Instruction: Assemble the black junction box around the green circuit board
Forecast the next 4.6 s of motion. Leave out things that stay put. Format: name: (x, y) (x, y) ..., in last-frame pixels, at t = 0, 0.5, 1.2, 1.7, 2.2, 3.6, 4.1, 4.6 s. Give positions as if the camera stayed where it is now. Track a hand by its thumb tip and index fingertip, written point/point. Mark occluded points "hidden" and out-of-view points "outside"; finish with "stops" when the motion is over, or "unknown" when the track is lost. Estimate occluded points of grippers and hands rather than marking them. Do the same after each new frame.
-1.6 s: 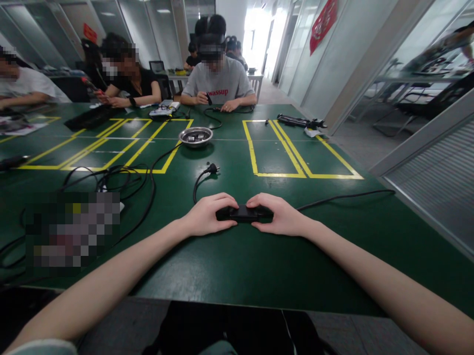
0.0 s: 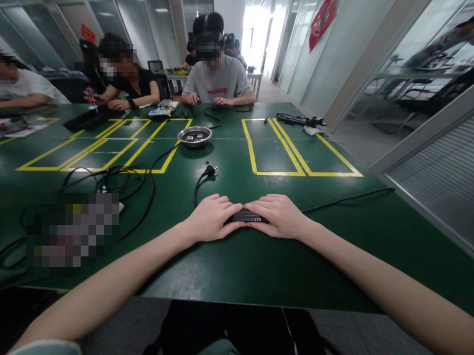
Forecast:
green circuit board with black power cord: (244, 217) (244, 216) (243, 212) (241, 213) (239, 213) (337, 168) (335, 170) (333, 173)
black junction box cover: (244, 214) (244, 213) (243, 209) (236, 209) (238, 209) (337, 166) (341, 168) (346, 170)
black junction box base: (245, 220) (244, 219) (243, 216) (243, 217) (244, 219) (336, 172) (335, 175) (334, 179)
left hand: (246, 224)/(240, 211) (246, 222)/(243, 210) (242, 220)/(234, 213) (241, 218)/(237, 207) (242, 219)/(238, 216) (235, 218)/(242, 211) stops
right hand: (246, 224)/(243, 212) (250, 222)/(242, 211) (247, 220)/(243, 207) (247, 223)/(235, 208) (242, 225)/(229, 209) (326, 170)/(341, 167) unknown

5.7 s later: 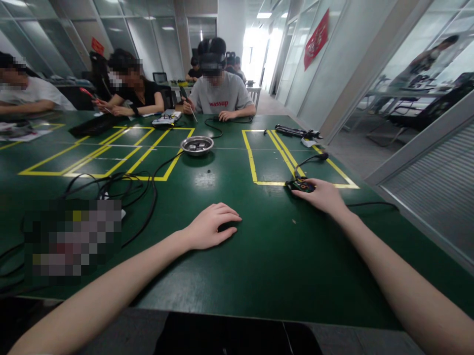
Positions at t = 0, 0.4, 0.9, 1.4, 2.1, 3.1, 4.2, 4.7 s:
green circuit board with black power cord: (301, 185) (248, 237) (250, 227) (245, 233) (244, 226) (242, 219) (247, 237) (247, 233)
black junction box cover: (300, 179) (244, 220) (246, 216) (244, 213) (243, 211) (244, 206) stops
black junction box base: (295, 191) (249, 251) (246, 248) (252, 258) (247, 237) stops
left hand: (236, 230)/(243, 224) (243, 252)/(244, 228) (240, 256)/(248, 215) (238, 239)/(244, 224) (232, 226)/(235, 221) (231, 219)/(236, 212) (223, 230)/(218, 236) (226, 229)/(227, 234)
right hand: (286, 193)/(293, 187) (248, 255)/(241, 234) (250, 232)/(247, 223) (250, 244)/(248, 235) (246, 231)/(244, 221) (249, 222)/(246, 212) (269, 233)/(263, 237) (268, 233)/(265, 235)

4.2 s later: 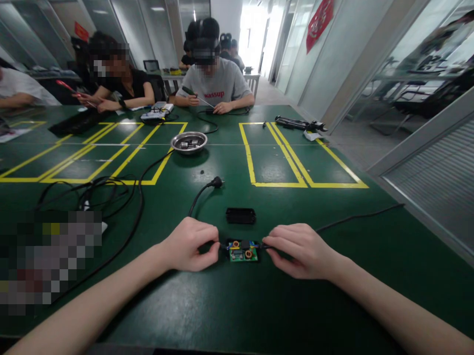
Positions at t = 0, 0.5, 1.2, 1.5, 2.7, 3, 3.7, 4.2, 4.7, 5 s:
green circuit board with black power cord: (243, 251) (243, 245) (243, 243) (244, 243) (244, 242) (243, 240) (243, 240) (245, 242) stops
black junction box cover: (241, 216) (241, 216) (241, 216) (241, 216) (241, 216) (241, 216) (240, 216) (245, 226) (246, 230) (248, 229)
left hand: (216, 244)/(211, 251) (220, 243)/(222, 247) (223, 242)/(226, 242) (223, 242)/(229, 241) (227, 248)/(225, 244) (226, 249)/(228, 238) (231, 253)/(232, 230) (231, 250)/(241, 215) (231, 252)/(240, 220) (231, 252)/(243, 222)
right hand: (268, 247)/(261, 250) (267, 245)/(264, 247) (263, 239)/(266, 247) (263, 240)/(265, 247) (260, 236)/(270, 246) (262, 231)/(269, 239) (255, 227)/(248, 215) (255, 227)/(248, 221) (255, 232)/(250, 227) (256, 233)/(253, 228)

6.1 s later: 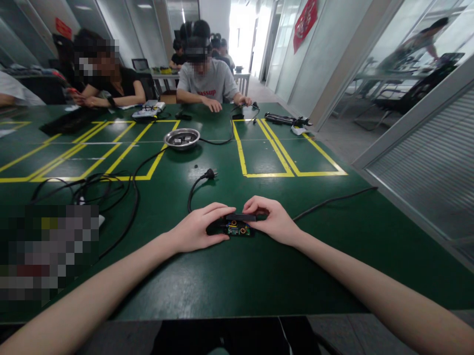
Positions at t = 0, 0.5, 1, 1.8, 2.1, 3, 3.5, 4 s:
black junction box cover: (241, 217) (238, 224) (239, 224) (238, 226) (239, 226) (234, 225) (232, 222) (238, 218)
left hand: (226, 236)/(237, 211) (228, 237)/(234, 222) (228, 236)/(230, 222) (236, 235)/(225, 232) (237, 238)/(235, 221) (236, 237)/(226, 227) (236, 232)/(230, 223) (232, 228)/(234, 204)
right hand: (244, 222)/(249, 220) (247, 238)/(248, 228) (250, 232)/(237, 222) (239, 239)/(236, 225) (239, 237)/(238, 224) (239, 235)/(240, 225) (241, 232)/(231, 219) (243, 228)/(228, 209)

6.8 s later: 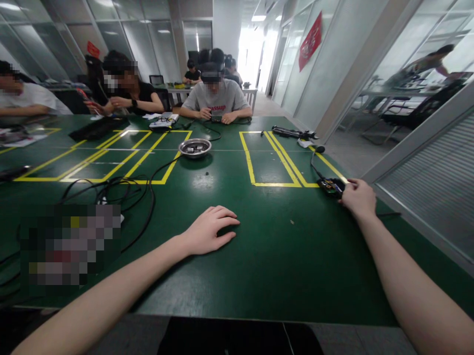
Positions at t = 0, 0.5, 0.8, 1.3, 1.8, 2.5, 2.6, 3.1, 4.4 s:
green circuit board with black power cord: (330, 186) (308, 202) (290, 213) (254, 237) (249, 236) (248, 236) (248, 234) (245, 228) (244, 227)
black junction box cover: (338, 184) (310, 197) (290, 206) (248, 224) (243, 223) (239, 215) (240, 215) (243, 210) (240, 209)
black junction box base: (329, 192) (306, 211) (290, 226) (254, 256) (252, 264) (248, 254) (248, 252) (249, 248) (247, 245)
left hand: (234, 235)/(239, 227) (234, 235)/(238, 229) (234, 235)/(239, 229) (241, 249)/(241, 228) (235, 244)/(231, 233) (233, 238)/(239, 222) (233, 237)/(238, 225) (232, 229)/(232, 227) (235, 232)/(232, 220)

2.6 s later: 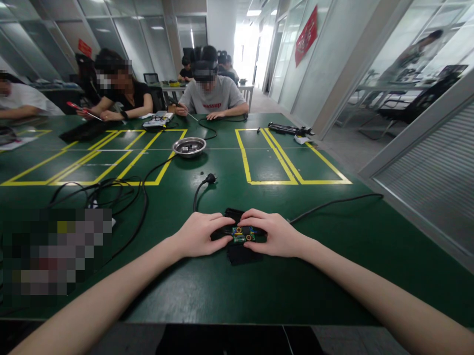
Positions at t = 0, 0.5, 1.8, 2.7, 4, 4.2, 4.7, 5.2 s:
green circuit board with black power cord: (244, 235) (241, 228) (240, 227) (239, 224) (238, 220) (240, 220) (244, 238) (242, 231)
black junction box base: (244, 253) (245, 249) (243, 245) stops
left hand: (229, 238)/(233, 225) (227, 230)/(228, 228) (231, 233)/(228, 220) (230, 229)/(229, 219) (229, 225)/(228, 217) (227, 224)/(226, 221) (222, 238)/(221, 241) (223, 231)/(226, 229)
right hand: (245, 244)/(237, 230) (247, 241)/(237, 218) (243, 237)/(239, 218) (246, 239)/(239, 216) (254, 222)/(251, 218) (258, 223)/(258, 224) (258, 233)/(258, 237) (258, 230)/(257, 233)

